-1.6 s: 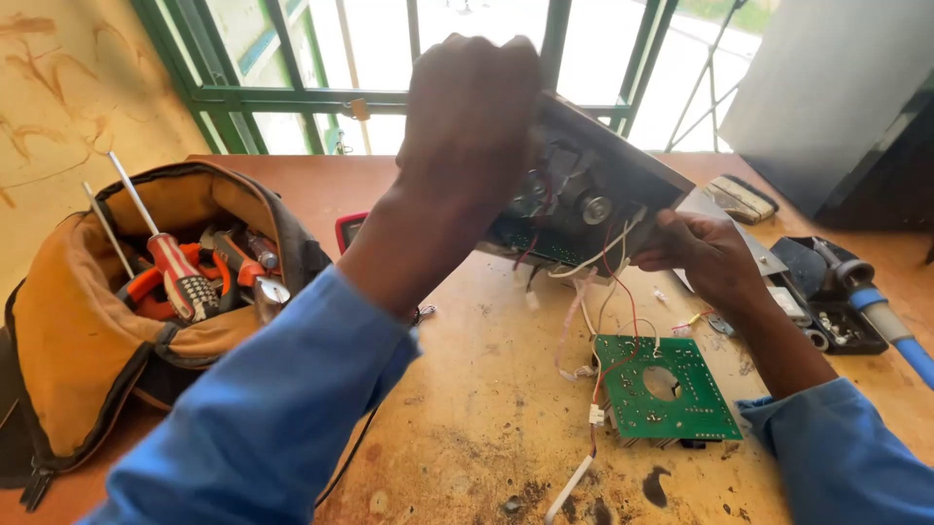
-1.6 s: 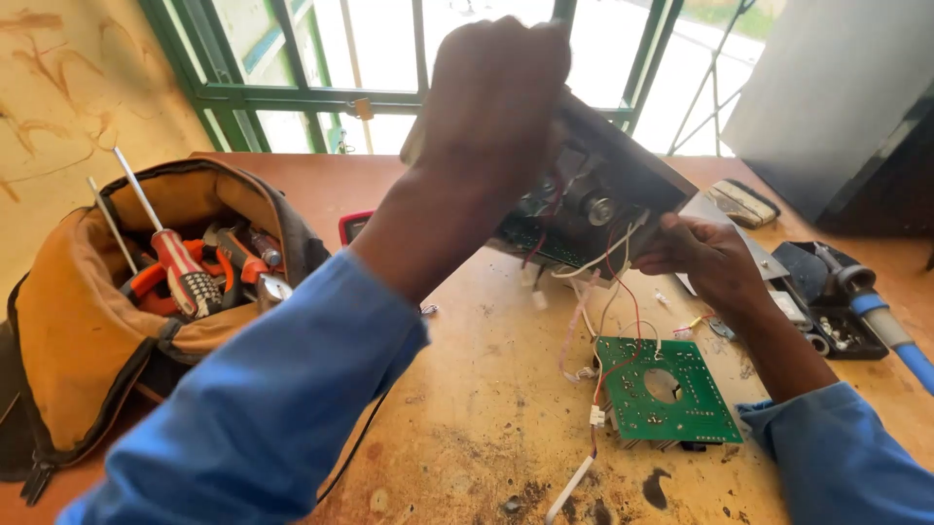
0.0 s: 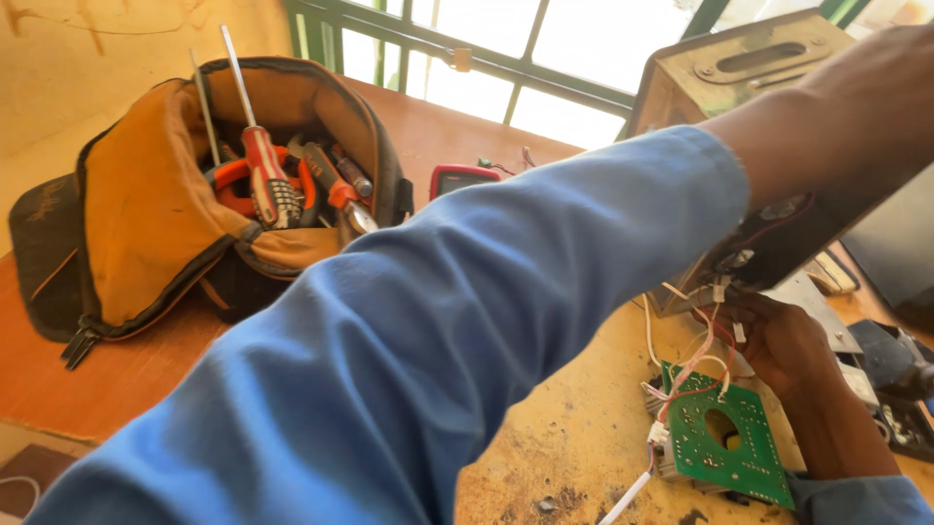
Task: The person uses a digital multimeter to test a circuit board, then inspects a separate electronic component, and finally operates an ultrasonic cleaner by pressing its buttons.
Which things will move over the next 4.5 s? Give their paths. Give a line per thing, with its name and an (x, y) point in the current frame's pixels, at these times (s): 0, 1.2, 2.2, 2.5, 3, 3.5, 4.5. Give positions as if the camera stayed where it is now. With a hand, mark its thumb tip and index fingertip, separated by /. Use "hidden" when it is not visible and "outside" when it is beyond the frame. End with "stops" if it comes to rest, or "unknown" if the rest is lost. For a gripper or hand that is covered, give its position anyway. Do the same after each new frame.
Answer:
stainless steel ultrasonic cleaner housing: (744, 131) (730, 191) (683, 201) (676, 207) stops
red multimeter probe: hidden hidden hidden hidden hidden (333, 430) (367, 343)
black multimeter probe: hidden hidden hidden hidden hidden (440, 321) (722, 284)
left hand: outside/(931, 133) (823, 154)/outside (583, 203)/(598, 140) (557, 210)/(575, 150) (534, 214)/(553, 169) (378, 341)/(399, 316) (388, 394)/(381, 366)
right hand: (740, 307)/(728, 301) (737, 318)/(722, 308) (762, 281)/(753, 296) (750, 280)/(749, 288) (806, 273)/(807, 280) (486, 349)/(459, 329) (756, 320)/(729, 281)

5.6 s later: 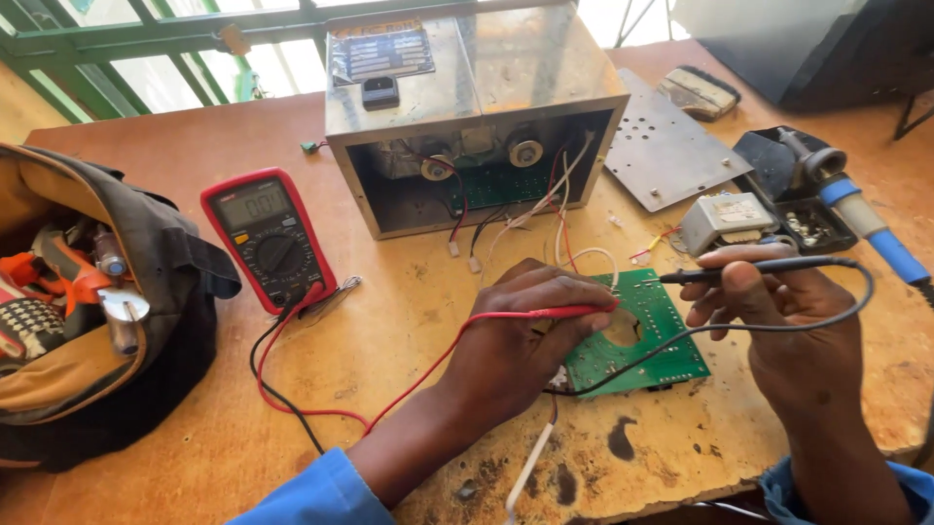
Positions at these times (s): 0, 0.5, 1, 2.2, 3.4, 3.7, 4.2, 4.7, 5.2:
red multimeter probe: (569, 311) (581, 312) (574, 315) (572, 317) (588, 320) (587, 321) (588, 321) (584, 321) (577, 299)
black multimeter probe: (730, 271) (714, 280) (707, 285) (712, 291) (704, 298) (701, 299) (703, 298) (698, 301) (715, 295)
left hand: (609, 317)/(613, 304) (606, 319)/(610, 297) (601, 319)/(605, 297) (604, 314)/(605, 302) (608, 318)/(610, 307) (607, 321)/(609, 308) (609, 320)/(610, 307) (607, 320)/(610, 305) (596, 300)/(605, 288)

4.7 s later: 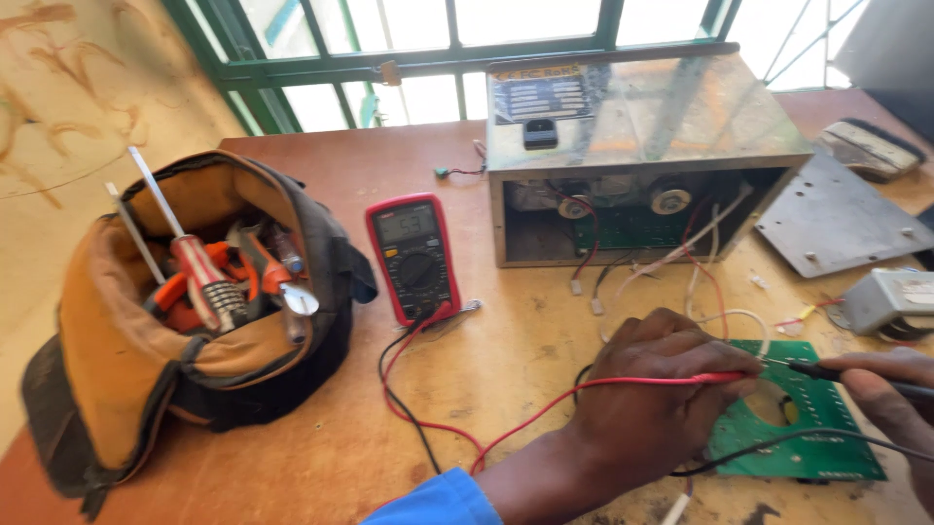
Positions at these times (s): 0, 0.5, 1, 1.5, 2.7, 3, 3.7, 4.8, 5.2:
red multimeter probe: (721, 378) (723, 354) (727, 357) (791, 444) (835, 435) outside outside (876, 348) (862, 355)
black multimeter probe: (846, 378) (884, 376) (901, 373) (835, 380) (817, 362) (643, 313) (730, 373) stops
left hand: (752, 382)/(757, 366) (748, 360)/(757, 349) (758, 367)/(757, 350) (835, 443)/(793, 415) (758, 353)/(803, 332) (718, 307)/(715, 291) (780, 394)/(781, 380) (763, 379)/(763, 367) (757, 381)/(763, 371)
right hand: (857, 370)/(826, 364) (867, 369)/(836, 361) (889, 371)/(852, 349) (826, 384)/(778, 345) (810, 442)/(800, 298) (905, 352)/(890, 346) outside/(886, 292) (826, 345)/(808, 338) (823, 350)/(806, 349)

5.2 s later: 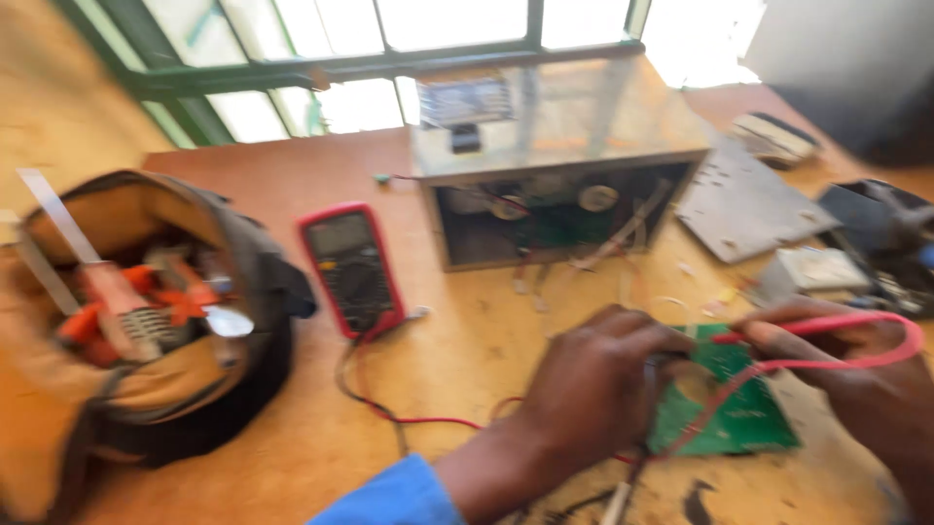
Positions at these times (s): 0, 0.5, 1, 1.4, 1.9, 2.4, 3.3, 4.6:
red multimeter probe: (781, 331) (795, 331) (800, 332) (800, 332) (799, 331) (846, 293) (303, 250) (315, 222)
black multimeter probe: (664, 362) (667, 360) (670, 359) (669, 360) (669, 360) (661, 355) (69, 208) (274, 285)
left hand: (687, 365)/(693, 354) (682, 364)/(691, 353) (682, 367)/(693, 354) (683, 365)/(694, 355) (683, 366)/(692, 354) (705, 366)/(696, 347) (193, 221)/(193, 217) outside
right hand: (748, 329)/(735, 330) (755, 331)/(738, 327) (759, 332)/(736, 331) (760, 330)/(735, 331) (759, 329)/(733, 331) (827, 295)/(790, 331) (442, 358)/(439, 368) (877, 491)/outside

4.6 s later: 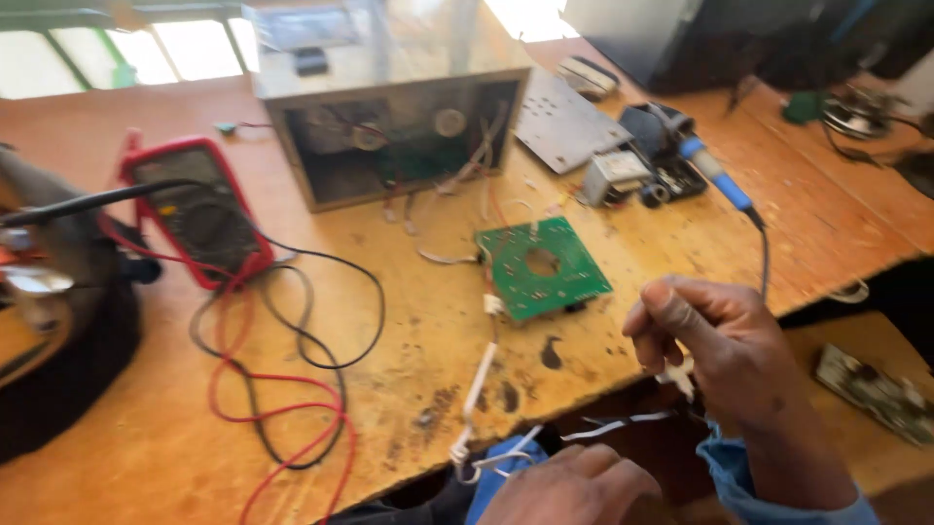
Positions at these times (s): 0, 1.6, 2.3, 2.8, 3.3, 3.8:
white power plug with cord: (674, 367) (681, 193) (554, 178) (546, 182) stops
left hand: (646, 521)/(649, 492) (480, 352)/(449, 321) (424, 307)/(415, 287) (425, 297)/(434, 276) (457, 296)/(445, 277) (414, 239)/(413, 221)
right hand: (647, 292)/(627, 338) (664, 214)/(698, 188) (541, 184)/(569, 172) (566, 155)/(571, 173) (554, 168)/(563, 186) (545, 181)/(561, 196)

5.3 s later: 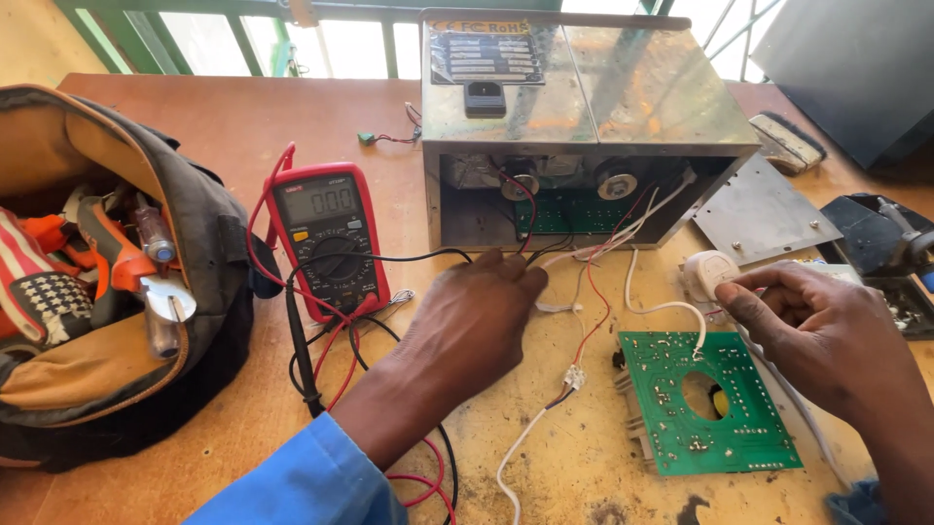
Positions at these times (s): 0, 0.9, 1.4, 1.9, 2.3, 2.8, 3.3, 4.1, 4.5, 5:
green circuit board with round hole: (706, 401) (705, 401) (733, 397) (781, 378) (763, 386) (773, 390) (777, 395) (805, 373) (806, 373) (797, 369)
small white wire connector: (575, 308) (575, 308) (575, 308) (623, 351) (634, 352) (721, 378) (736, 387) (621, 233) (590, 234) hidden
left hand: (502, 315)/(525, 305) (591, 419)/(575, 368) (501, 310)/(538, 288) (583, 352)/(591, 354) (557, 351)/(598, 342) (677, 364)/(655, 374) (698, 370)/(677, 380) (593, 246)/(614, 247) (569, 255)/(585, 264) (547, 341)/(539, 266)
right hand: (721, 290)/(733, 305) (644, 453)/(775, 349) (796, 424)/(767, 356) outside/(777, 331) (914, 375)/(758, 347) outside/(759, 334) (910, 409)/(747, 345) outside/(790, 310) outside/(798, 310) outside/(802, 331)

